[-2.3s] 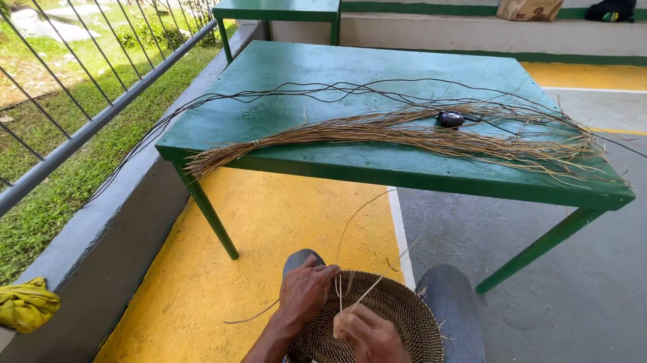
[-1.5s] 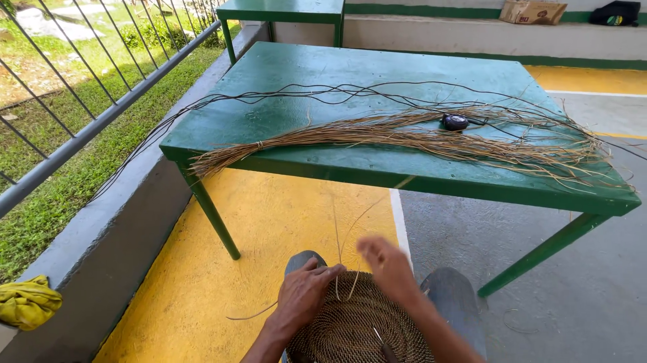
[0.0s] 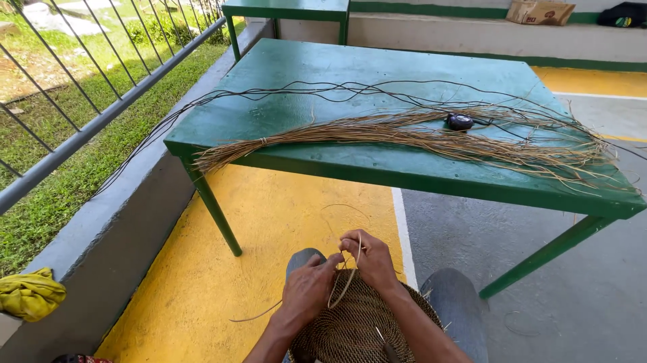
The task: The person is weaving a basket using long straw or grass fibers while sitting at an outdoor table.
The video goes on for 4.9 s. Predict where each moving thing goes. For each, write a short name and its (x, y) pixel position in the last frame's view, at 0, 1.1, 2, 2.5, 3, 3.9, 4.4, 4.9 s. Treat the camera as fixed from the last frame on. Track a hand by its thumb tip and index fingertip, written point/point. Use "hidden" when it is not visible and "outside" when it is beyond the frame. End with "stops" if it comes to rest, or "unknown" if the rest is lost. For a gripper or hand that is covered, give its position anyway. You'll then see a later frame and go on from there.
thin pale weaving strand: (353, 272) (336, 311) (346, 276) (334, 283) (333, 283) (348, 291) (344, 259) (336, 267)
left hand: (330, 275)/(340, 257) (323, 275)/(327, 270) (325, 275)/(326, 271) (325, 275)/(326, 272) (328, 273)/(328, 270) (331, 275)/(328, 273) (328, 278)/(343, 265) (328, 278)/(340, 262)
right hand: (342, 244)/(340, 241) (328, 309)/(324, 307) (337, 251)/(336, 247) (336, 260)/(332, 251) (343, 287)/(346, 274) (348, 281)/(345, 275) (335, 250)/(337, 253) (340, 278)/(341, 271)

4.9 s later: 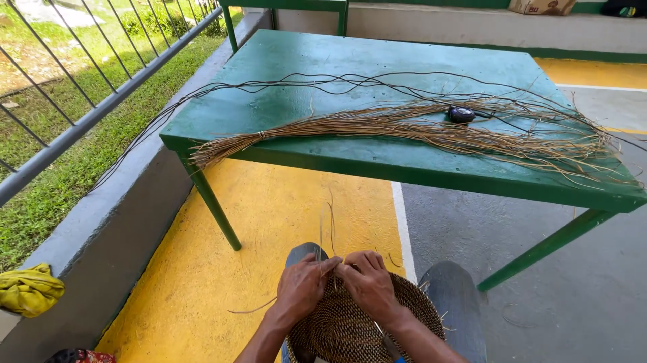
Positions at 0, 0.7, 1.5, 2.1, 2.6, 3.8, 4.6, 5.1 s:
round woven basket: (362, 318) (366, 320) (366, 320) (362, 321) (364, 315) (370, 306) (366, 308) (365, 308)
thin pale weaving strand: (335, 264) (334, 279) (337, 284) (337, 277) (350, 291) (364, 284) (359, 283) (357, 282)
left hand: (327, 275)/(339, 258) (329, 278)/(339, 260) (332, 275)/(338, 261) (326, 277)/(334, 255) (334, 260)/(358, 235) (354, 273)/(339, 271) (358, 262)/(339, 258) (343, 267)/(335, 255)
right hand: (339, 275)/(340, 268) (334, 305)/(331, 293) (349, 293)/(342, 277) (355, 284)/(348, 275) (388, 269)/(384, 257) (383, 268)/(386, 262) (375, 265)/(378, 259) (371, 266)/(373, 260)

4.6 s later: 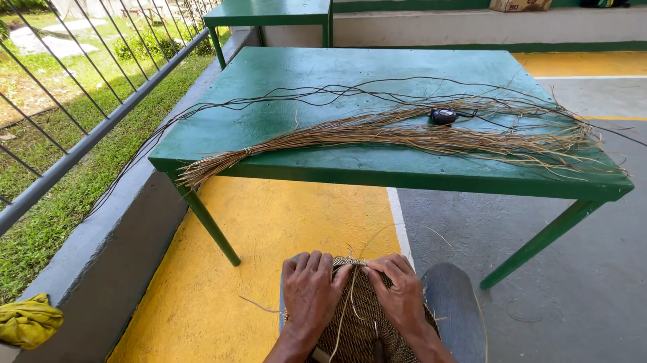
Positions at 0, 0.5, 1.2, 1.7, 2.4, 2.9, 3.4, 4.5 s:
round woven basket: (359, 315) (358, 315) (356, 320) (350, 321) (356, 323) (347, 323) stops
thin pale weaving strand: (351, 290) (349, 289) (345, 255) (341, 253) (332, 264) (328, 262) (348, 273) (351, 273)
left hand: (348, 269)/(329, 267) (334, 275)/(326, 263) (326, 269)/(330, 265) (319, 277)/(336, 258) (324, 273)/(336, 264) (324, 281)/(327, 279) (319, 272)/(319, 269) (320, 276)/(319, 272)
right hand: (367, 271)/(369, 264) (363, 273)/(364, 266) (346, 270)/(346, 264) (336, 247)/(339, 251) (333, 298)/(327, 297) (307, 243)/(307, 236) (329, 250)/(329, 251) (332, 248)/(331, 248)

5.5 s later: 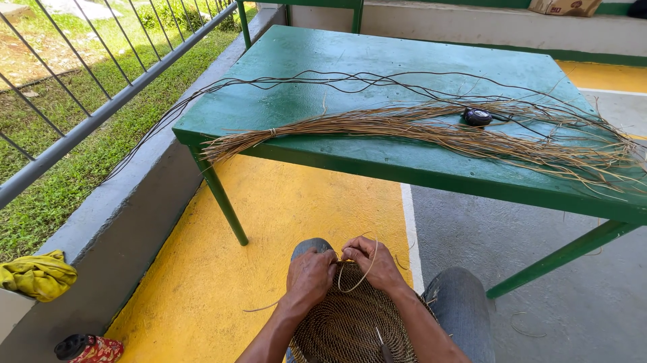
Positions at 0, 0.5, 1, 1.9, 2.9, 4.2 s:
thin pale weaving strand: (368, 269) (350, 266) (355, 259) (346, 267) (353, 290) (344, 279)
left hand: (335, 267)/(333, 263) (335, 262)/(331, 259) (336, 263)/(338, 261) (337, 263)/(347, 253) stops
right hand: (346, 250)/(344, 251) (355, 251)/(356, 241) (353, 258)/(354, 255) (348, 274)/(350, 264) (340, 336)/(333, 332) (342, 306)/(332, 301)

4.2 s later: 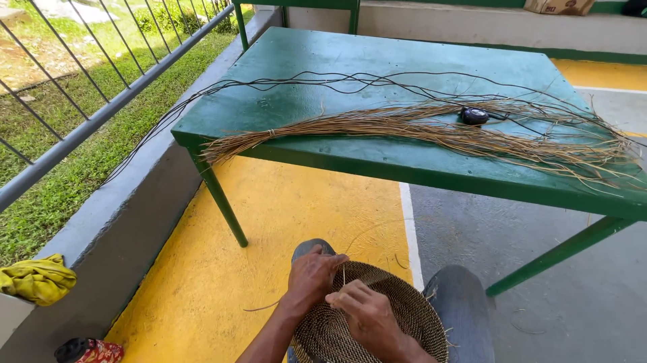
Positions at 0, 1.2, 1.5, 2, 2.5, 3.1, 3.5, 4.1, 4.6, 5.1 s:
thin pale weaving strand: (344, 277) (338, 255) (338, 251) (324, 298) (336, 266) (354, 275) (356, 275) (363, 278) (352, 276) (336, 265)
left hand: (339, 264)/(346, 256) (328, 263)/(343, 254) (333, 268)/(342, 254) (333, 264)/(331, 258) (329, 262)/(332, 245) (329, 267)/(326, 259) (329, 267)/(327, 262) stops
right hand: (342, 304)/(332, 299) (349, 253)/(349, 243) (340, 276)/(339, 273) (284, 259)/(278, 254) (336, 240)/(335, 241) (338, 248)/(338, 247) (339, 248)/(339, 247) (342, 249)/(343, 247) (342, 252)/(342, 257) (341, 271)/(342, 258)

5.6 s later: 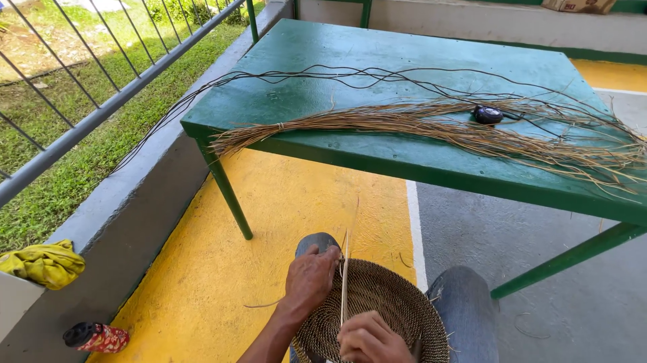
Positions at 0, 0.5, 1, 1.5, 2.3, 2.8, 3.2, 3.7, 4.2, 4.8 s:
thin pale weaving strand: (345, 287) (350, 286) (341, 270) (347, 296) (344, 255) (338, 243) (339, 257) (317, 312) (329, 265) (335, 270)
left hand: (335, 259)/(334, 258) (337, 256)/(336, 257) (335, 255)/(337, 254) (337, 254)/(339, 252) (336, 263)/(337, 259) (329, 262)/(344, 254) (331, 266)/(344, 255) (331, 267)/(337, 262) (320, 265)/(340, 246) (327, 264)/(327, 257)
right hand: (343, 337)/(350, 333) (342, 329)/(336, 327) (342, 304)/(332, 294) (337, 345)/(329, 331) (350, 254)/(351, 254) (348, 248)/(349, 244) (341, 278)/(340, 275) (305, 269)/(300, 261) (338, 242)/(334, 242) (337, 248)/(334, 250)

